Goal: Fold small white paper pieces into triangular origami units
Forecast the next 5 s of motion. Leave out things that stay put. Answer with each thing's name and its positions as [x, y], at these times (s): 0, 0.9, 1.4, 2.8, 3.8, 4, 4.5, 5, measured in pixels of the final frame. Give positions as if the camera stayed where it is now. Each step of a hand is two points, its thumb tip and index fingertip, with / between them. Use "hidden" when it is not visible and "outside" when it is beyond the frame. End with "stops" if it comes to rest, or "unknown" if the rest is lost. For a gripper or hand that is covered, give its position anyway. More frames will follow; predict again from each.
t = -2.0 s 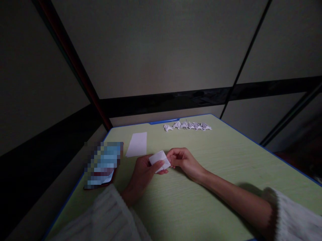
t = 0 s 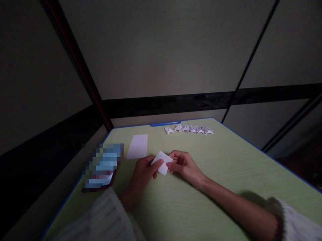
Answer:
folded white origami paper: [162, 163] [164, 170] [161, 170] [164, 170] [166, 177] [162, 165] [164, 171] [164, 172]
left hand: [165, 159]/[163, 169] [168, 168]/[166, 176] [164, 163]/[165, 169] [167, 166]/[165, 173] [171, 173]/[168, 179] [167, 164]/[167, 167] [170, 170]/[166, 174] [170, 171]/[169, 173]
right hand: [164, 165]/[168, 164] [170, 168]/[171, 172] [170, 173]/[165, 167] [165, 161]/[168, 163] [165, 166]/[174, 173] [166, 160]/[170, 168] [166, 160]/[171, 168] [165, 167]/[169, 163]

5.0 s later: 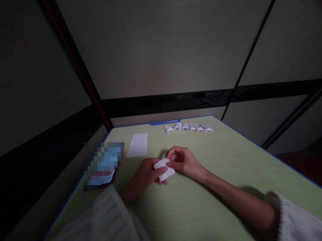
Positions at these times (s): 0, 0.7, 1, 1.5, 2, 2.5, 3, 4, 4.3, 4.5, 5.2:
folded white origami paper: [164, 169] [164, 170] [164, 170] [160, 165] [159, 164] [161, 166] [162, 168] [166, 174] [167, 176] [162, 166] [161, 164]
left hand: [170, 168]/[168, 170] [169, 172]/[170, 176] [169, 172]/[171, 175] [165, 162]/[167, 170] [164, 162]/[166, 169] [167, 164]/[166, 172] [167, 165]/[167, 174] [172, 170]/[172, 181] [170, 166]/[172, 181] [164, 158]/[166, 171] [165, 162]/[167, 165]
right hand: [165, 165]/[169, 160] [170, 168]/[168, 170] [172, 168]/[169, 172] [168, 163]/[172, 165] [165, 166]/[170, 162] [164, 164]/[170, 167] [163, 164]/[170, 167] [165, 163]/[171, 173] [165, 164]/[173, 173] [165, 162]/[170, 163] [168, 165]/[165, 162]

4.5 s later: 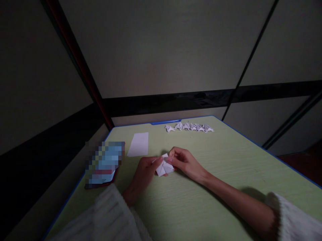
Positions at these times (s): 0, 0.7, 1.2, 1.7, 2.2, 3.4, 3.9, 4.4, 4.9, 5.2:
folded white origami paper: [164, 165] [162, 164] [164, 164] [163, 165] [161, 165] [161, 159] [162, 158] [159, 157] [162, 159] [161, 158]
left hand: [166, 158]/[168, 170] [166, 161]/[168, 165] [168, 163]/[167, 170] [167, 163]/[166, 172] [166, 162]/[165, 170] [167, 161]/[167, 160] [165, 163]/[167, 157] [164, 159]/[165, 157] [167, 160]/[168, 160] [167, 160]/[168, 158]
right hand: [167, 161]/[171, 162] [169, 164]/[167, 161] [166, 161]/[168, 159] [169, 160]/[170, 160] [165, 164]/[170, 164] [167, 160]/[169, 158] [167, 158]/[169, 157] [174, 149]/[175, 150] [167, 161]/[170, 155] [166, 162]/[168, 157]

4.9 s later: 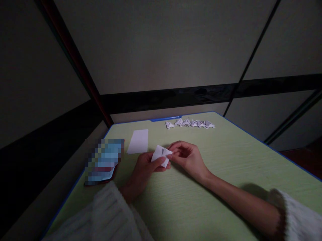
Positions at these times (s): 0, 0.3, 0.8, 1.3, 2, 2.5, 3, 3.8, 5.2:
folded white origami paper: [162, 156] [161, 155] [161, 156] [161, 159] [159, 156] [160, 157] [163, 161] [170, 172] [168, 166]
left hand: [167, 157]/[168, 157] [167, 157]/[168, 155] [166, 158]/[167, 158] [167, 158]/[168, 160] [164, 155]/[165, 157] [166, 156]/[168, 158] [169, 160]/[172, 161] [176, 175]/[176, 176] [170, 165]/[169, 168]
right hand: [167, 158]/[170, 152] [166, 160]/[168, 154] [167, 158]/[165, 160] [168, 160]/[166, 162] [168, 155]/[172, 160] [166, 158]/[171, 162] [166, 163]/[172, 167] [169, 162]/[175, 169] [167, 157]/[168, 158]

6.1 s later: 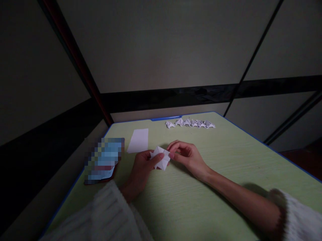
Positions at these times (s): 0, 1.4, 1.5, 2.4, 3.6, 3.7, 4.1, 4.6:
folded white origami paper: [160, 158] [168, 163] [167, 163] [162, 159] [163, 159] [163, 160] [163, 160] [164, 162]
left hand: [165, 153]/[164, 156] [173, 163]/[171, 166] [174, 162]/[171, 166] [166, 157]/[166, 159] [168, 159]/[168, 163] [167, 158]/[168, 164] [166, 158]/[168, 163] [168, 161]/[169, 165]
right hand: [169, 155]/[171, 155] [170, 158]/[177, 164] [170, 157]/[176, 164] [172, 159]/[170, 154] [168, 156]/[168, 156] [169, 156]/[168, 156] [169, 155]/[171, 155] [167, 161]/[172, 164]

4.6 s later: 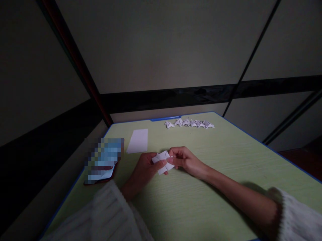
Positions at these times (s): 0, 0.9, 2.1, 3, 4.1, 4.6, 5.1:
folded white origami paper: [163, 162] [161, 157] [161, 155] [161, 156] [160, 156] [161, 158] [162, 160]
left hand: [167, 161]/[168, 164] [166, 155]/[167, 157] [163, 154]/[166, 155] [164, 156]/[165, 157] [165, 154]/[167, 157] [166, 157]/[166, 162] [168, 160]/[169, 163]
right hand: [166, 161]/[172, 164] [166, 158]/[172, 151] [166, 158]/[168, 155] [169, 157]/[165, 159] [168, 155]/[172, 158] [162, 163]/[170, 162] [167, 163]/[172, 166]

